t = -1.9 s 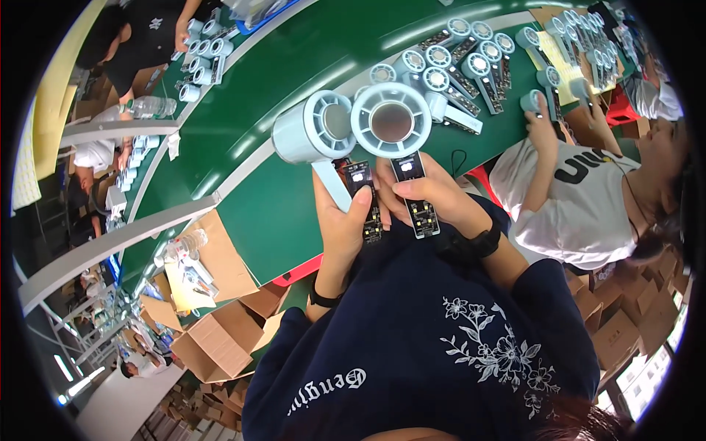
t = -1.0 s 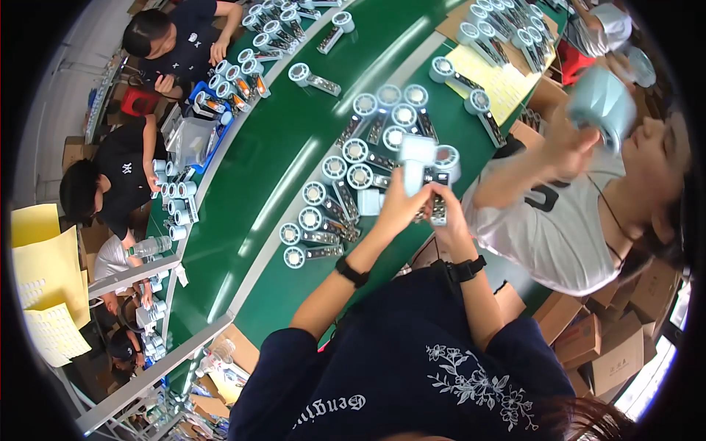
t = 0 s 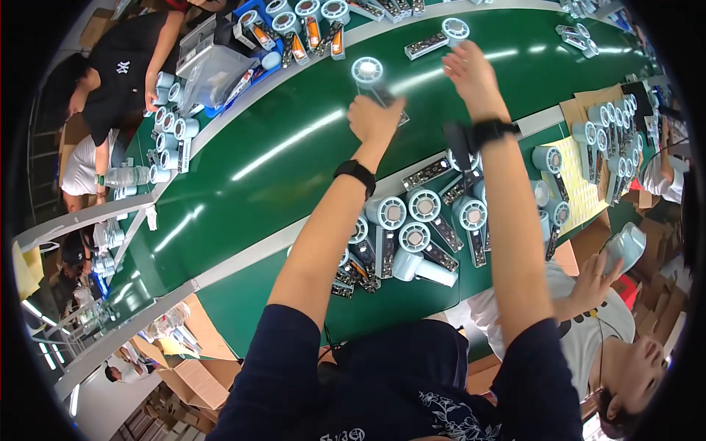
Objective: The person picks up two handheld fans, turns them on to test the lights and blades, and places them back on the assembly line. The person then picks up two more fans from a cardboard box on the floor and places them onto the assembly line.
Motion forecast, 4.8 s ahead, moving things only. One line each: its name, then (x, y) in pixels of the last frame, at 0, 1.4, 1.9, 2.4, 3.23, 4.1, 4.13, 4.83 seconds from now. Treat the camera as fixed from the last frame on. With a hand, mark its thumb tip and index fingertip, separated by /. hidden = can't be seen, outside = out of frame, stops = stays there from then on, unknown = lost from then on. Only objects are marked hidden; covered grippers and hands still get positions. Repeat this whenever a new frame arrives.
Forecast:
light blue handheld fan: (375, 84) (264, 406) (249, 433) (246, 435) (257, 437) (256, 424) (256, 424) (265, 414)
light blue handheld fan: (443, 36) (332, 438) outside outside outside outside outside outside
left hand: (388, 101)/(356, 101) (298, 398)/(293, 358) (284, 425)/(271, 389) (274, 426)/(279, 401) (281, 427)/(288, 403) (282, 421)/(279, 390) (282, 421)/(279, 390) (283, 409)/(284, 385)
right hand: (453, 44)/(446, 47) (365, 410)/(358, 369) (322, 428)/(313, 393) (315, 428)/(305, 396) (329, 423)/(323, 389) (326, 425)/(319, 392) (326, 425)/(319, 392) (332, 413)/(323, 391)

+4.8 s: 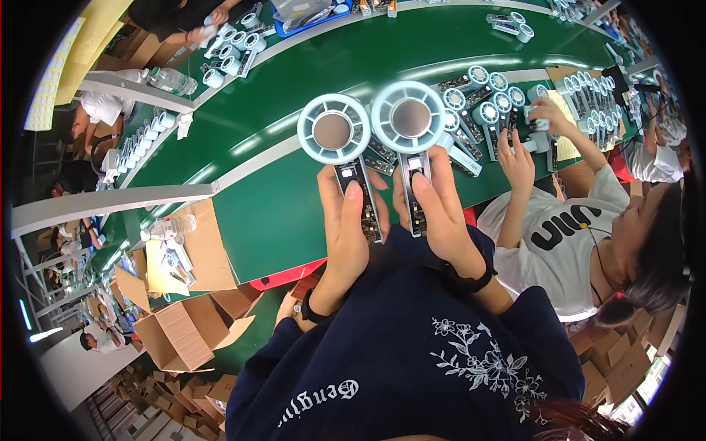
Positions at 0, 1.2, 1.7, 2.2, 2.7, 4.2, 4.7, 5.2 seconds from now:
light blue handheld fan: (342, 154) (514, 90) (532, 94) (529, 108) (539, 129) hidden hidden hidden
light blue handheld fan: (411, 143) (481, 177) (481, 190) (488, 213) (551, 258) stops
left hand: (351, 183)/(354, 161) (508, 103)/(502, 104) (529, 106)/(520, 105) (534, 128)/(522, 117) (561, 188)/(560, 190) (258, 247)/(256, 243) (261, 237)/(259, 230) (267, 239)/(261, 234)
right hand: (418, 176)/(406, 152) (499, 174)/(493, 177) (493, 177)/(490, 178) (483, 183)/(490, 187) (481, 197)/(488, 219) (291, 148)/(284, 139) (294, 160)/(287, 151) (293, 167)/(288, 155)

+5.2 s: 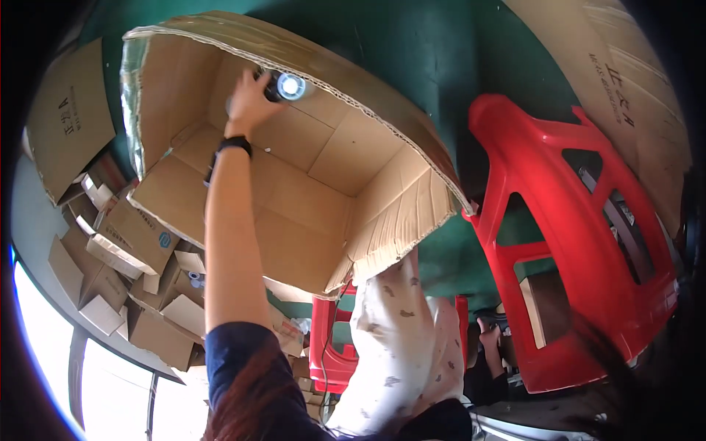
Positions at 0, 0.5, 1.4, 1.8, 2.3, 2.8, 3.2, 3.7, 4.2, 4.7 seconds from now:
light blue handheld fan: (233, 106) (227, 323) hidden hidden hidden hidden (602, 437) (602, 437) hidden outside
light blue handheld fan: (286, 86) (296, 358) hidden hidden hidden outside hidden (604, 425) hidden outside
light blue handheld fan: (276, 73) (309, 336) hidden hidden hidden hidden hidden hidden hidden hidden
left hand: (281, 107)/(271, 77) (280, 357)/(248, 327) unknown
right hand: (595, 323)/(622, 322) outside outside unknown

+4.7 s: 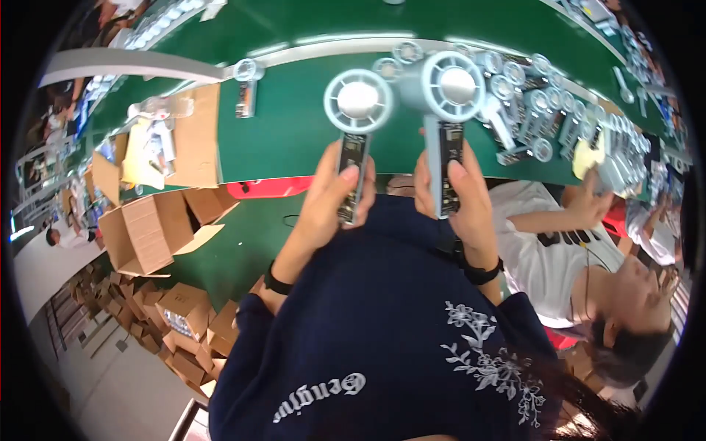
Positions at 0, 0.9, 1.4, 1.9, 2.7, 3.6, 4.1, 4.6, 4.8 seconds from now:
light blue handheld fan: (356, 126) (382, 84) (369, 71) (375, 74) (359, 71) (350, 75) (350, 80) (344, 73) (344, 44)
light blue handheld fan: (450, 110) (465, 111) (460, 97) (455, 83) (445, 86) (438, 87) (437, 92) (463, 94) (486, 78)
left hand: (352, 164)/(366, 139) (377, 141)/(392, 111) (370, 120)/(385, 89) (375, 116)/(385, 84) (372, 115)/(382, 86) (367, 118)/(372, 87) (365, 109)/(375, 92) (348, 103)/(357, 87) (358, 73)/(367, 59)
right hand: (454, 160)/(421, 130) (463, 165)/(447, 136) unknown

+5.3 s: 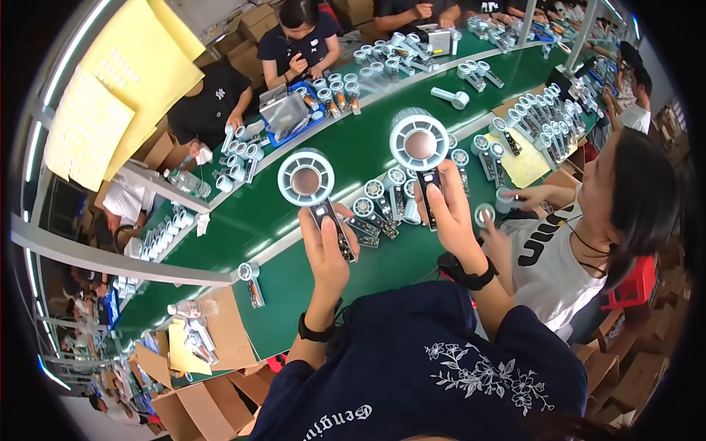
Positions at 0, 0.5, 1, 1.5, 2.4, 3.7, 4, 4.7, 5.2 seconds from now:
light blue handheld fan: (314, 195) (396, 161) (479, 191) (479, 179) stops
light blue handheld fan: (422, 159) (492, 146) (475, 217) (493, 199) (485, 202) stops
light blue handheld fan: (250, 279) (250, 279) (250, 279) (250, 279) (250, 279) (250, 279) (254, 273) (304, 214) (364, 169)
light blue handheld fan: (452, 98) (452, 98) (452, 98) (452, 98) (421, 107) (318, 246) (308, 213) (353, 131) (396, 130)
left hand: (324, 218)/(324, 191) (403, 185)/(406, 175) (478, 203)/(473, 207) (484, 194)/(471, 196) (410, 120)/(411, 109) (265, 310)/(253, 308) (268, 284)/(262, 277) (307, 252)/(310, 249) (357, 212)/(363, 221)
right hand: (428, 186)/(425, 164) (487, 172)/(481, 151) (468, 214)/(468, 215) (482, 215)/(481, 217) (493, 227)/(487, 229) (345, 268)/(342, 267) (334, 242)/(334, 243) (363, 194)/(359, 190) (396, 184)/(391, 186)

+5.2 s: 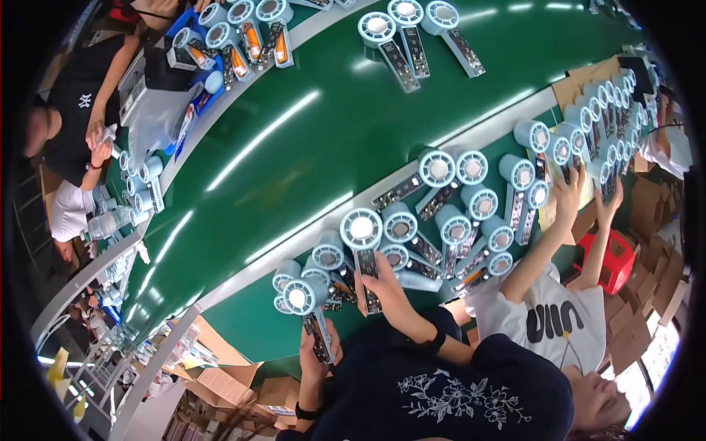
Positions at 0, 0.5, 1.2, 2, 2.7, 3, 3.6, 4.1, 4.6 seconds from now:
light blue handheld fan: (307, 309) (309, 273) (298, 351) (277, 432) (284, 437) (283, 437) (284, 439) (290, 427) (289, 433)
light blue handheld fan: (364, 245) (350, 269) (352, 324) (330, 403) (340, 413) (336, 409) (339, 408) stops
left hand: (309, 334)/(319, 308) (312, 308)/(317, 285) (305, 358)/(321, 335) (298, 414)/(299, 392) (307, 423)/(302, 398) (305, 424)/(300, 399) (304, 424)/(308, 406) (316, 414)/(303, 390) (315, 419)/(305, 397)
right hand: (362, 281)/(356, 256) (356, 303)/(349, 272) (357, 360)/(349, 321) (335, 428)/(326, 401) (339, 432)/(330, 415) (338, 434)/(328, 404) (340, 429)/(329, 409) stops

